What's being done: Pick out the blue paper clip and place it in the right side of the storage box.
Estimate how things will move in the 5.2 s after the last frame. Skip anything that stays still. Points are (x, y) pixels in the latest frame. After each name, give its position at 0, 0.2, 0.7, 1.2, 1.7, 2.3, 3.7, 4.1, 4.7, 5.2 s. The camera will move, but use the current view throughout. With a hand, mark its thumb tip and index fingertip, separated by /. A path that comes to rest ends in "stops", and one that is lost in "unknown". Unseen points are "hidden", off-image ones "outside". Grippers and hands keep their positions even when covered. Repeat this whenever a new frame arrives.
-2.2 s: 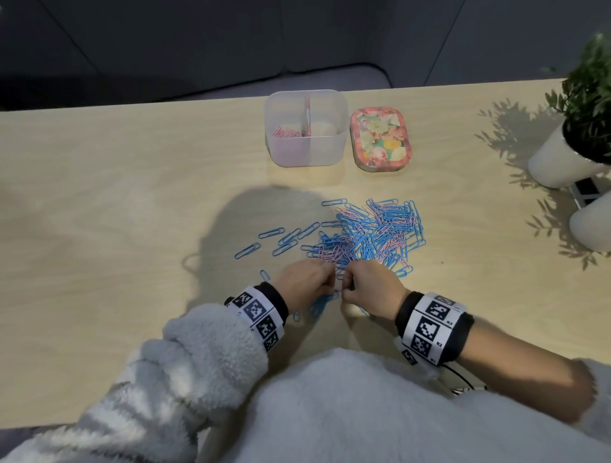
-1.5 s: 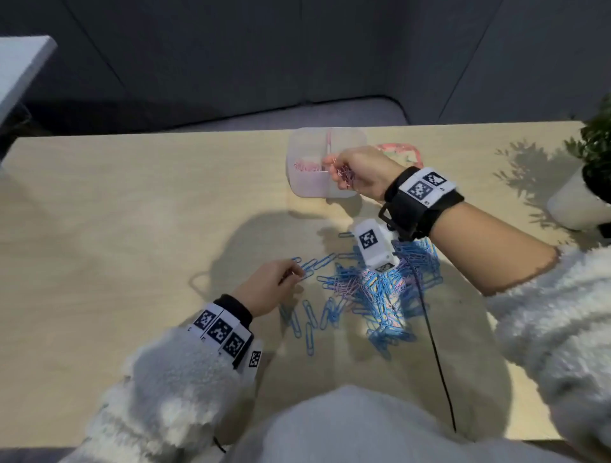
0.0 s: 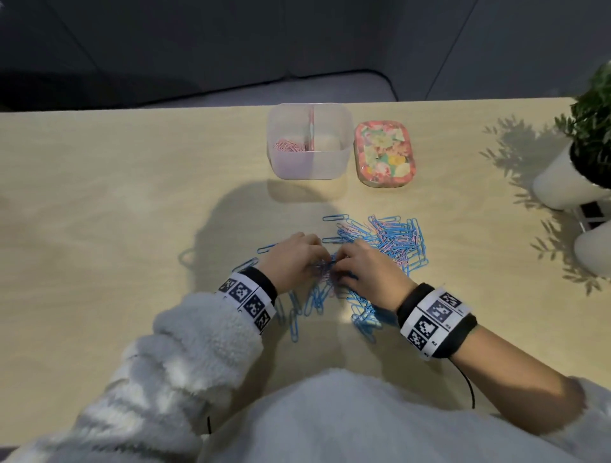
bunch of pink paper clips: hidden hidden (370, 257) (368, 272) (366, 287) hidden (338, 136) hidden hidden hidden
left hand: (322, 271)/(326, 265) (315, 277)/(316, 276) (326, 295)/(325, 289) (307, 265)/(315, 262) (327, 277)/(324, 276) (307, 214)/(303, 213) (325, 247)/(324, 244) (336, 253)/(336, 251) (331, 233)/(330, 229) (319, 226)/(322, 224)
right hand: (337, 277)/(332, 276) (342, 276)/(343, 278) (375, 257)/(360, 251) (341, 307)/(348, 307) (351, 276)/(348, 275) (339, 289)/(337, 286) (332, 121)/(324, 124) (298, 86)/(288, 104) (348, 230)/(348, 232) (377, 212)/(377, 211)

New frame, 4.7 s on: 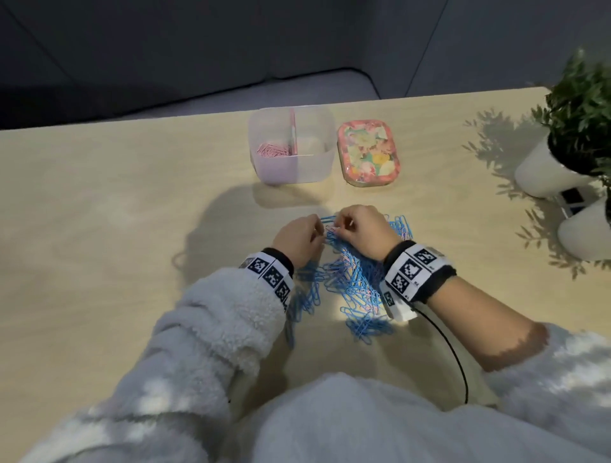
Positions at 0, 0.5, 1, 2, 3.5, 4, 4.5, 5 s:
left hand: (320, 236)/(319, 232) (308, 230)/(311, 228) (339, 233)/(334, 231) (360, 221)/(358, 220) (359, 203)/(358, 207) (350, 213)/(346, 214) (329, 175)/(325, 176) (282, 138)/(278, 124)
right hand: (337, 232)/(337, 234) (364, 212)/(365, 211) (396, 224)/(394, 221) (400, 231)/(396, 225) (419, 203)/(415, 206) (388, 216)/(389, 213) (371, 225)/(369, 233) (367, 239)/(372, 239)

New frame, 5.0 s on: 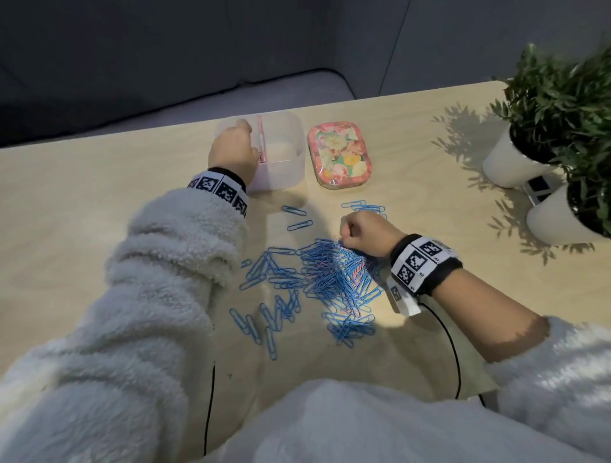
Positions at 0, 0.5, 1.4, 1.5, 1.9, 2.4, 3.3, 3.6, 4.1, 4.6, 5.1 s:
bunch of pink paper clips: hidden (403, 225) (309, 147) (283, 132) hidden hidden hidden hidden hidden hidden hidden
bunch of pink paper clips: hidden hidden hidden hidden hidden hidden hidden (401, 230) (405, 269) (409, 278) (411, 247)
left hand: (249, 146)/(245, 132) (341, 243)/(340, 241) (285, 237)/(291, 235) (280, 238)/(284, 236) (253, 197)/(256, 197) (262, 158)/(263, 156) (344, 235)/(343, 236) (349, 249)/(353, 242) (359, 249)/(357, 243) (350, 259)/(347, 255) (363, 257)/(363, 253)
right hand: (344, 242)/(348, 241) (400, 210)/(396, 213) (303, 140)/(297, 136) (280, 124)/(270, 125) (249, 98)/(249, 111) (392, 203)/(381, 206) (391, 223)/(383, 219) (406, 219)/(408, 217) (414, 236)/(412, 232) (397, 289)/(406, 276) (412, 242)/(410, 237)

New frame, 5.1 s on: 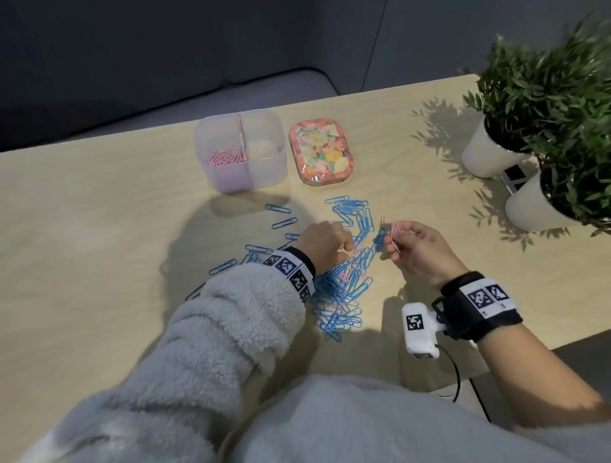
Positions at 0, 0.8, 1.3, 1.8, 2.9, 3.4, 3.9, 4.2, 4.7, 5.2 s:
bunch of pink paper clips: (394, 239) (385, 225) (373, 222) (361, 219) (225, 149) hidden hidden hidden hidden hidden
left hand: (348, 251)/(348, 248) (339, 225)/(330, 237) (362, 251)/(357, 245) (324, 227)/(323, 231) (241, 238)/(244, 237) (291, 260)/(293, 257) (291, 244)/(293, 242) (311, 252)/(310, 245) (302, 263)/(299, 258) (314, 253)/(306, 249)
right hand: (395, 234)/(392, 229) (368, 228)/(359, 227) (389, 221)/(388, 219) (354, 220)/(351, 220) (203, 113)/(203, 127) (318, 229)/(319, 237) (338, 242)/(335, 242) (326, 260)/(329, 259) (342, 236)/(345, 238) (359, 222)/(370, 242)

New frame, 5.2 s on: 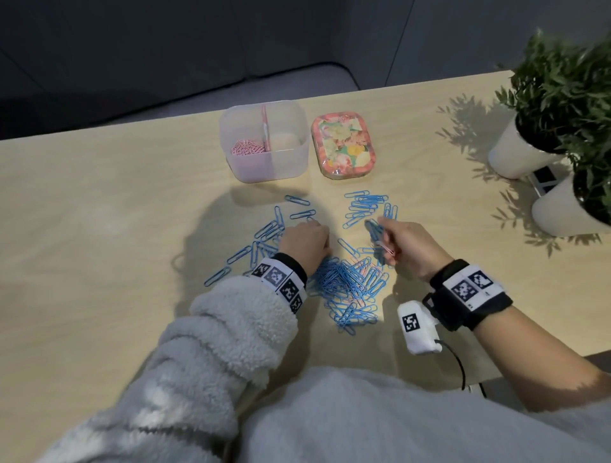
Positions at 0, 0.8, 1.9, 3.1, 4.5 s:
bunch of pink paper clips: (389, 251) hidden (405, 243) hidden hidden
left hand: (332, 246)/(323, 242) (348, 263)/(342, 268) (344, 237)/(346, 243) (236, 135)/(247, 123) (266, 273)/(267, 269)
right hand: (379, 217)/(389, 238) (394, 241)/(392, 240) (404, 238)/(399, 230) (291, 145)/(289, 148) (345, 244)/(345, 246)

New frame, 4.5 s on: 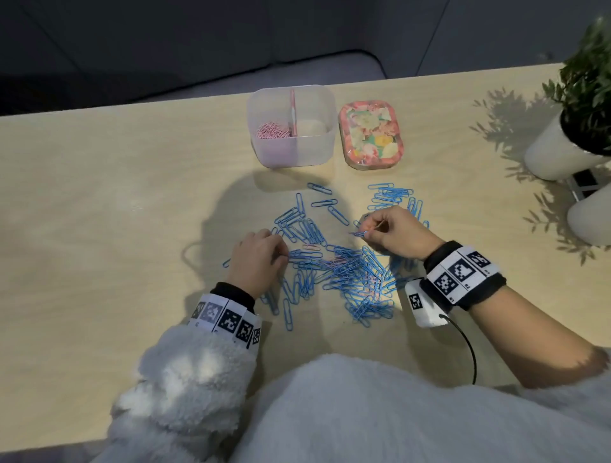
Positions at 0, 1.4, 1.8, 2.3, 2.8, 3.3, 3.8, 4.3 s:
pink paper clip: hidden (317, 304) (317, 304) (317, 304) (317, 304) (317, 304) (320, 277) (322, 248)
left hand: (284, 259)/(285, 255) (301, 249)/(300, 249) (327, 245)/(322, 253) (293, 241)/(296, 243) (320, 255)/(318, 251) (308, 259)/(316, 263) (325, 307)/(323, 300) (330, 254)/(335, 257)
right hand: (365, 236)/(366, 237) (354, 245)/(349, 238) (345, 255)/(343, 257) (355, 246)/(354, 245) (335, 258)/(340, 260) (356, 222)/(357, 224) (370, 282)/(378, 280) (399, 241)/(395, 233)

